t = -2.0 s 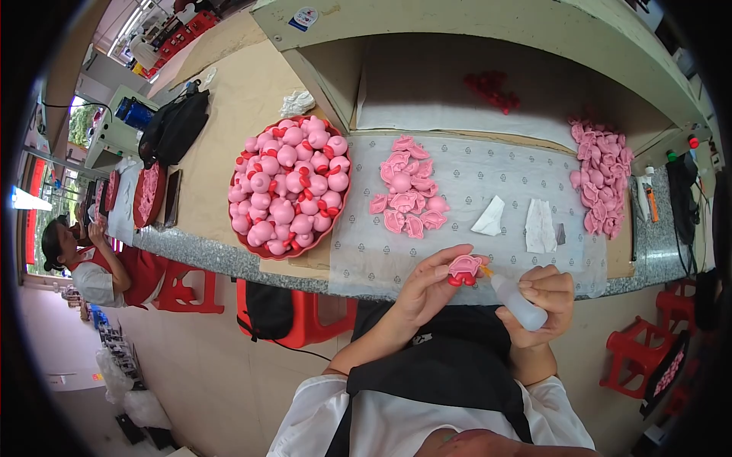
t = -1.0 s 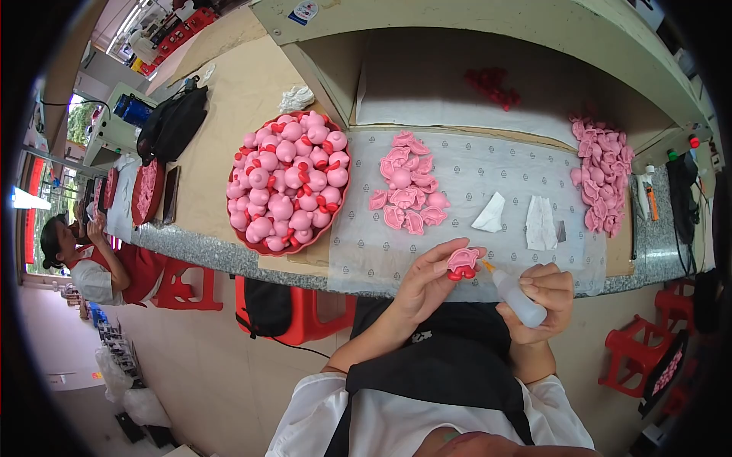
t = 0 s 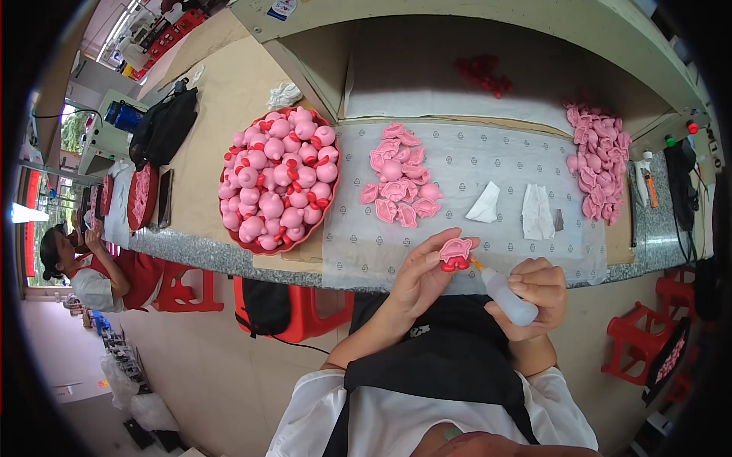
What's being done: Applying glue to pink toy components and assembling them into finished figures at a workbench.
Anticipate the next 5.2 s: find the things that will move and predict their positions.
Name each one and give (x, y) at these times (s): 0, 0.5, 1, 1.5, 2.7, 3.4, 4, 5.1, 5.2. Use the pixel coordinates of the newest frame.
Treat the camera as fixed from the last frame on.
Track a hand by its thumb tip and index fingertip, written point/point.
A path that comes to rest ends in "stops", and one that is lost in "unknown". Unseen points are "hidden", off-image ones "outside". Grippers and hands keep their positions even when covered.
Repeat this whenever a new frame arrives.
translucent glue bottle with orange tip: (508, 296) (513, 294) (516, 294) (511, 304) (500, 300) (496, 296) (571, 239) (550, 165) (555, 163)
pink toy body half with red feet: (455, 252) (453, 252) (452, 252) (455, 253) (458, 254) (457, 255) (419, 241) (391, 237) (392, 236)
left hand: (435, 256)/(455, 228) (432, 254)/(455, 227) (431, 255)/(455, 228) (433, 254)/(458, 229) (437, 256)/(460, 230) (437, 257)/(460, 230) (397, 242)/(417, 214) (369, 238)/(386, 210) (369, 238)/(386, 211)
right hand: (479, 307)/(514, 288) (487, 307)/(522, 282) (487, 304)/(528, 283) (481, 317)/(524, 292) (472, 317)/(512, 289) (464, 309)/(507, 286) (558, 248)/(578, 227) (564, 174)/(557, 161) (564, 174)/(560, 159)

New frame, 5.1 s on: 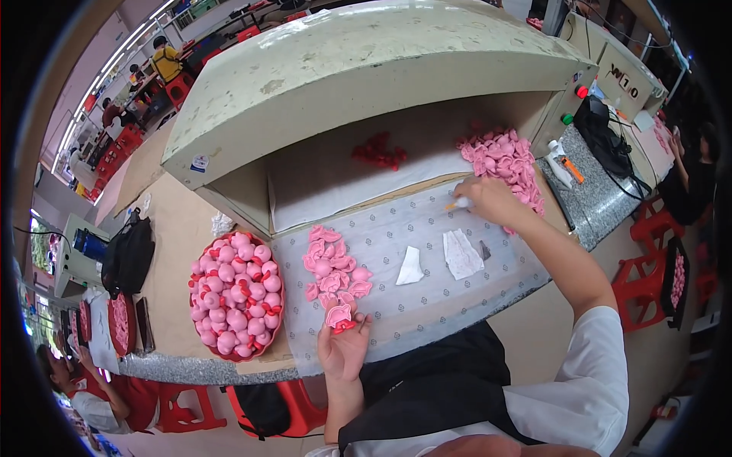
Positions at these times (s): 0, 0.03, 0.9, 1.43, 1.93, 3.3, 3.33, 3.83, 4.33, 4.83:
translucent glue bottle with orange tip: (463, 202) (467, 198) (472, 210) (452, 307) (451, 307) (443, 321) (444, 319) (443, 331) (440, 339) (433, 333)
pink toy body half with red feet: (340, 318) (340, 317) (371, 311) (410, 309) (411, 312) (424, 348) (422, 343) (412, 331) (409, 329) (397, 334)
pink toy half shell: hidden hidden (457, 215) (417, 307) (418, 308) (423, 341) (423, 336) (418, 329) (414, 330) (399, 338)
left hand: (321, 324)/(329, 298) (321, 324)/(329, 298) (350, 317)/(364, 290) (395, 312)/(405, 284) (401, 315)/(407, 283) (420, 366)/(430, 340) (419, 360)/(427, 334) (416, 341)/(408, 325) (409, 338)/(405, 331) (383, 343)/(380, 337)
right hand: (478, 204)/(468, 195) (479, 203)/(470, 193) (464, 217)/(463, 203) (427, 322)/(415, 295) (426, 323)/(415, 295) (436, 354)/(420, 340) (434, 353)/(419, 336) (413, 341)/(415, 315) (412, 341)/(416, 318) (402, 352)/(400, 325)

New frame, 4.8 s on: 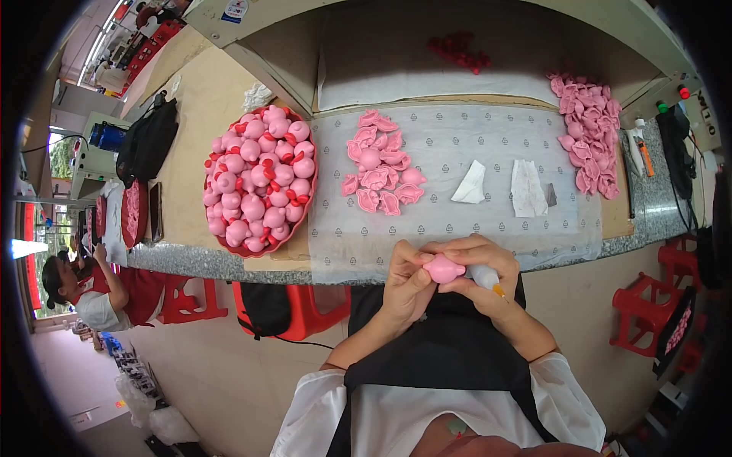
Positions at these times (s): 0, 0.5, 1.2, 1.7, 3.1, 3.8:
translucent glue bottle with orange tip: (484, 276) (490, 271) (495, 259) (515, 234) (531, 237) (436, 279)
pink toy body half with red feet: (441, 265) (439, 268) (446, 264) (426, 247) (428, 253) hidden
pink toy half shell: (443, 271) (439, 274) (446, 269) (422, 243) (429, 258) hidden
folded white wiping cloth: (470, 184) (470, 184) (470, 184) (470, 184) (496, 236) (403, 244)
left hand: (422, 271)/(419, 261) (420, 279)/(419, 267) (434, 280)/(426, 268) (418, 253)/(436, 229) (446, 276)/(437, 238) (424, 244)/(414, 223)
right hand: (441, 289)/(450, 256) (453, 282)/(459, 269) (463, 275)/(469, 265) (482, 240)/(483, 217) (501, 241)/(508, 225) (414, 259)/(413, 248)

